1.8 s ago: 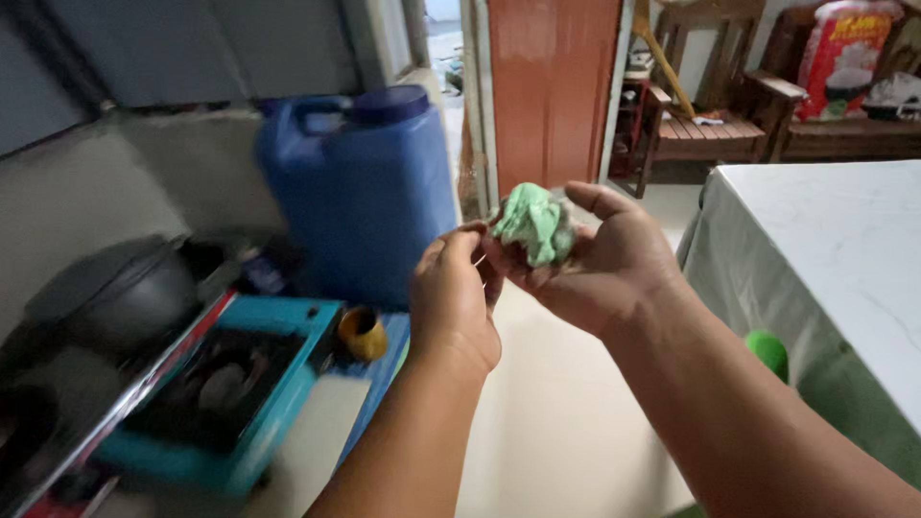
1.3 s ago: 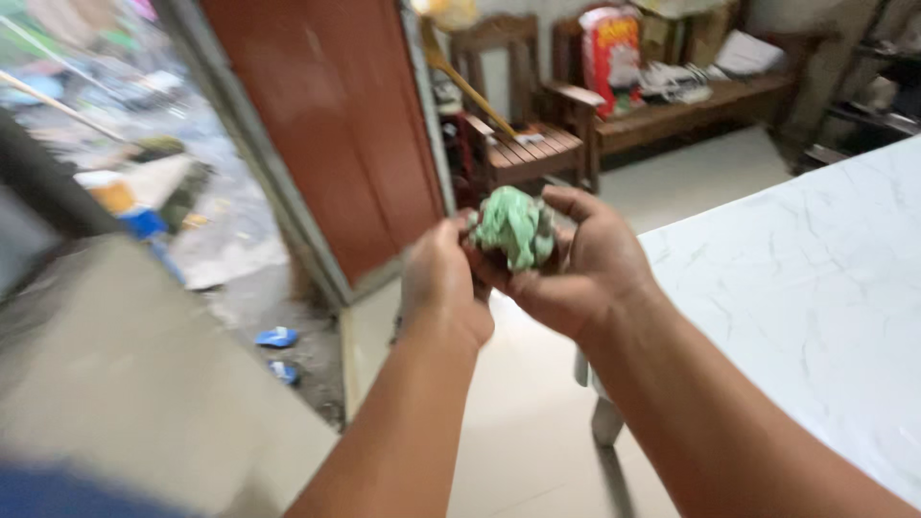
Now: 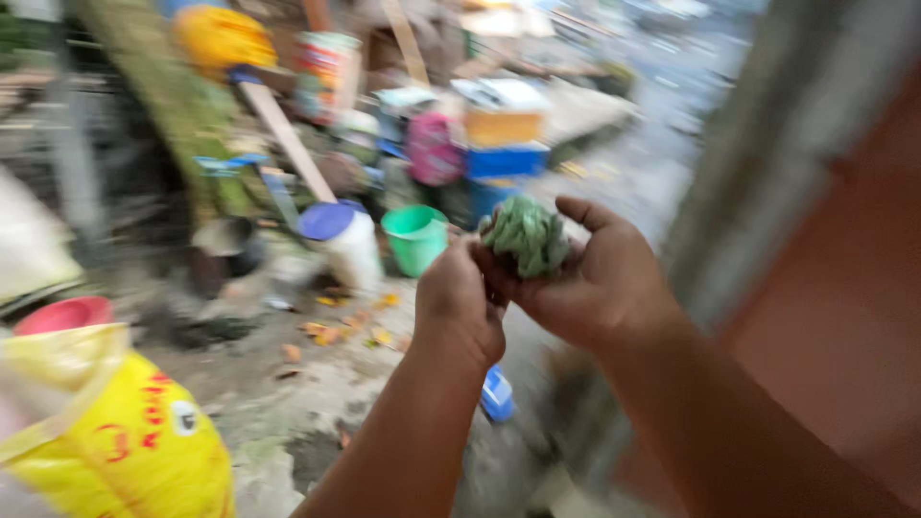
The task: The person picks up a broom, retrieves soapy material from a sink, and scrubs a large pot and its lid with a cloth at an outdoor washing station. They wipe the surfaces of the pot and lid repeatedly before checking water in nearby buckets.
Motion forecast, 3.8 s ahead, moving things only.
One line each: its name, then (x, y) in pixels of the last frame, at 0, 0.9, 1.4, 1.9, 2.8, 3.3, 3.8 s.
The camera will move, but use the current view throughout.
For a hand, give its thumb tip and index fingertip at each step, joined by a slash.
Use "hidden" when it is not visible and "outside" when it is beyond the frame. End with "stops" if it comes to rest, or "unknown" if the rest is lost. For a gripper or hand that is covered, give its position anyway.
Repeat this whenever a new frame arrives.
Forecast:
green soapy cloth: (524, 236) (300, 140) (194, 152) (171, 146) (156, 193) (149, 198) (130, 203)
left hand: (471, 234)/(480, 247) (252, 184)/(258, 181) (142, 201)/(146, 198) (136, 192)/(135, 190) (154, 230)/(154, 229) (146, 234)/(146, 234) (111, 233)/(112, 233)
right hand: (563, 204)/(510, 206) (315, 120)/(288, 122) (203, 124)/(172, 135) (175, 125)/(149, 132) (161, 174)/(143, 188) (152, 181)/(134, 191) (136, 189)/(114, 196)

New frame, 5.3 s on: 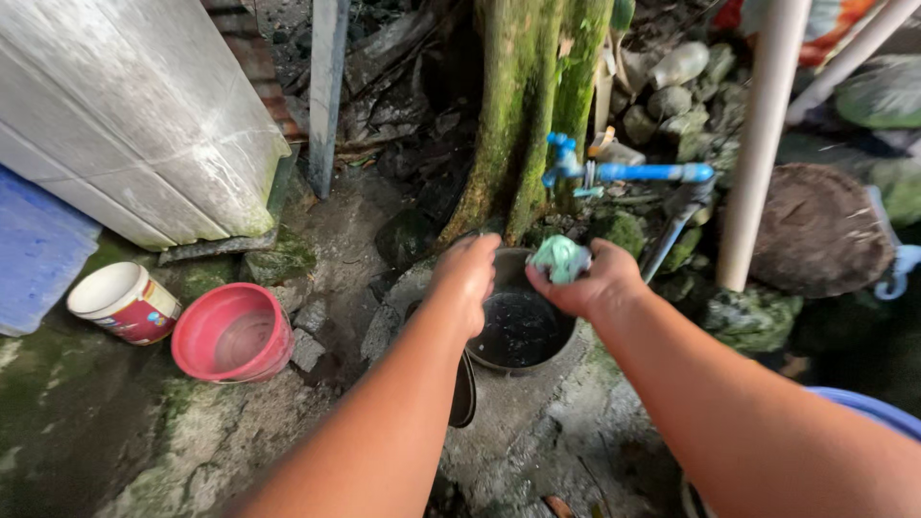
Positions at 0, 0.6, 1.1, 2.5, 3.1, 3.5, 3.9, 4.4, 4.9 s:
green soapy cloth: (558, 259) (549, 245) (527, 311) (469, 277) hidden hidden hidden hidden (464, 285)
large black metal pot: (518, 317) (518, 317) (518, 317) (492, 339) (503, 322) (508, 322) (500, 320) (499, 324) (493, 326)
left hand: (495, 241)/(496, 244) (534, 238)/(535, 237) (481, 331)/(453, 302) (462, 310)/(454, 292) (478, 285)/(475, 267) (485, 290)/(484, 270) (470, 283)/(467, 279) (467, 293)/(464, 277) (482, 304)/(467, 274)
right hand: (591, 246)/(554, 244) (574, 238)/(548, 234) (536, 298)/(524, 302) (460, 297)/(459, 295) (522, 347)/(516, 328) (474, 360)/(481, 331) (478, 352)/(482, 330) (467, 315)/(461, 303) (464, 281)/(464, 273)

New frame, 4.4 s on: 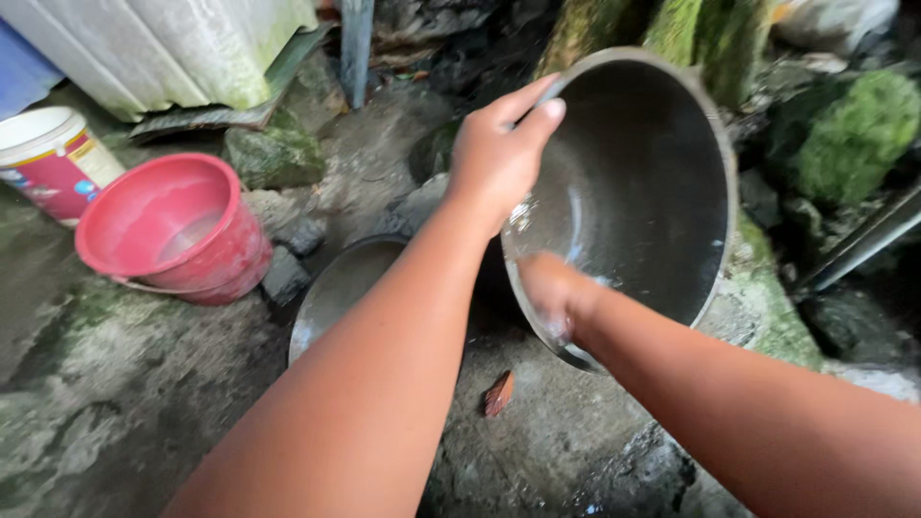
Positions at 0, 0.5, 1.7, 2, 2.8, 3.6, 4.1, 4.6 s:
green soapy cloth: hidden (556, 73) (623, 40) (577, 82) (610, 113) (704, 170) (657, 143) (635, 123)
large black metal pot: (616, 209) (604, 206) (606, 216) (608, 231) (618, 229) (619, 273) (645, 296) (629, 290)
left hand: (557, 106)/(553, 80) (599, 109)/(563, 75) (576, 177)/(575, 72) (577, 170)/(577, 95) (574, 191)/(579, 92) (658, 139)/(693, 86) (637, 128)/(662, 66) (597, 165)/(632, 130)
right hand: (548, 169)/(535, 151) (558, 54)/(561, 39) (630, 13)/(618, 24) (582, 28)/(555, 88) outside/(620, 28) (771, 70)/(754, 110) (718, 40)/(712, 60) (672, 62)/(682, 67)

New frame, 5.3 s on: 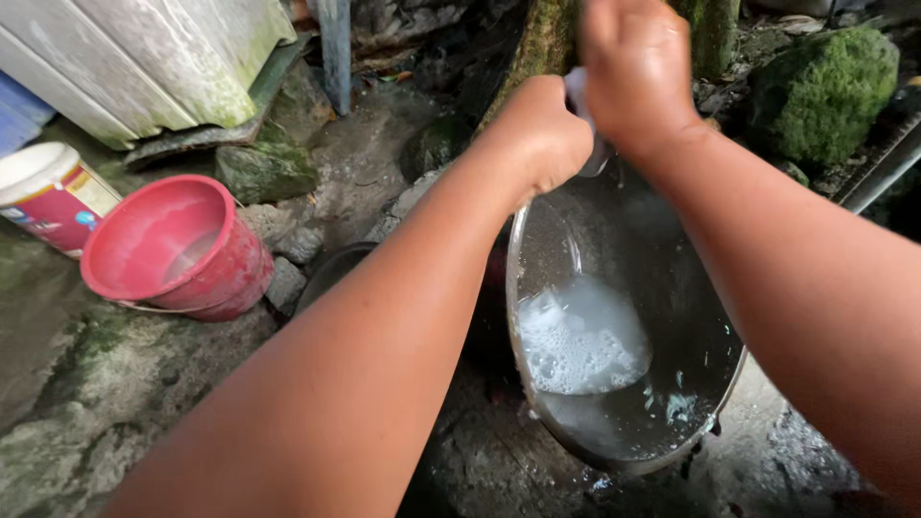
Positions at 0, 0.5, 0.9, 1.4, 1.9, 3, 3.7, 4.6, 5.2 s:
green soapy cloth: (583, 104) (623, 120) (637, 124) (614, 115) (668, 119) (719, 295) (689, 267) (603, 295) (529, 318)
large black metal pot: (616, 302) (612, 277) (619, 285) (642, 270) (630, 256) (701, 146) (584, 196) (598, 204) (606, 209)
left hand: (575, 132)/(582, 119) (554, 153)/(569, 120) (555, 163)/(570, 122) (559, 176)/(587, 119) (536, 177)/(571, 110) (864, 145)/outside (540, 91)/(573, 47) (521, 174)/(525, 107) (504, 166)/(512, 151)
right hand: (605, 34)/(612, 43) (657, 22)/(656, 62) (678, 41)/(670, 78) outside/(647, 37) (718, 82)/(724, 84) (728, 265)/(707, 252) (689, 234)/(702, 200) (503, 295)/(503, 287) (524, 296)/(520, 294)

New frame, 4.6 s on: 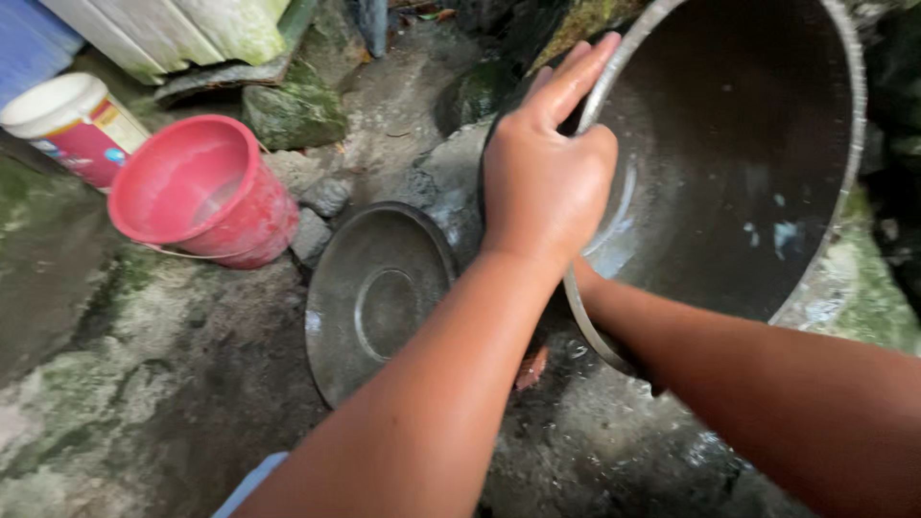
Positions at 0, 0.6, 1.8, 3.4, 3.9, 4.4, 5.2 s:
green soapy cloth: (663, 281) (575, 302) hidden (618, 307) (653, 342) (677, 262) (754, 292)
large black metal pot: (691, 173) (693, 180) (713, 206) (756, 192) (735, 201) (720, 174) (768, 175)
left hand: (590, 129)/(608, 37) (567, 118)/(578, 99) (654, 97)/(660, 65) (646, 135)/(676, 59) (651, 121)/(642, 111) (591, 116)/(554, 80) (674, 46)/(654, 67)
right hand: (543, 269)/(543, 259) (572, 276)/(566, 272) (690, 218)/(702, 204) (613, 306)/(602, 292) (631, 329)/(633, 320) (685, 271)/(671, 259) (727, 296)/(703, 277)

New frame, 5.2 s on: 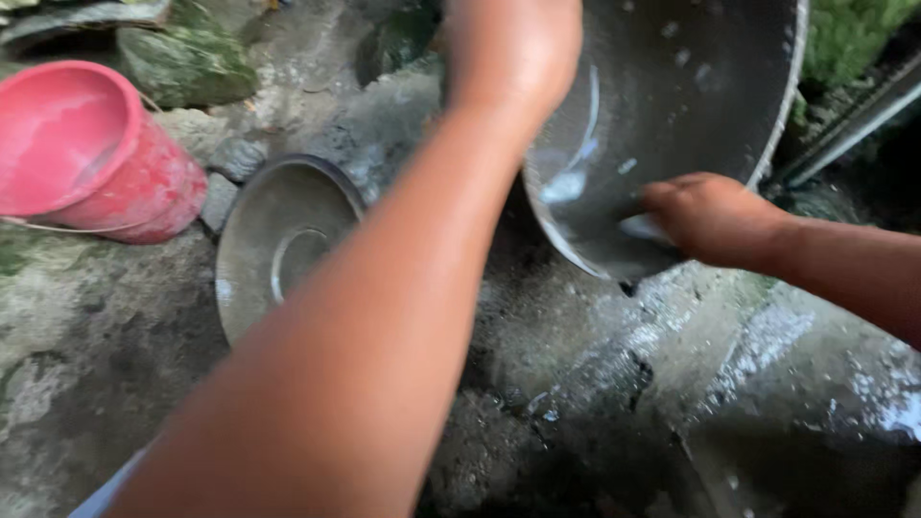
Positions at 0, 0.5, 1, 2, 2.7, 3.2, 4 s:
green soapy cloth: (645, 226) (620, 186) hidden hidden (635, 212) (590, 195) hidden
large black metal pot: (648, 108) (659, 110) (613, 123) (605, 99) (634, 92) (600, 104) (670, 114)
left hand: outside outside/(532, 4) (556, 61)/outside (520, 21)/outside (538, 1)/outside outside (576, 2)/outside
right hand: (622, 231)/(603, 216) (616, 195)/(604, 184) (515, 231)/(503, 206) (468, 212)/(457, 194) (614, 226)/(612, 205) (597, 195)/(589, 184) (674, 161)/(674, 152)

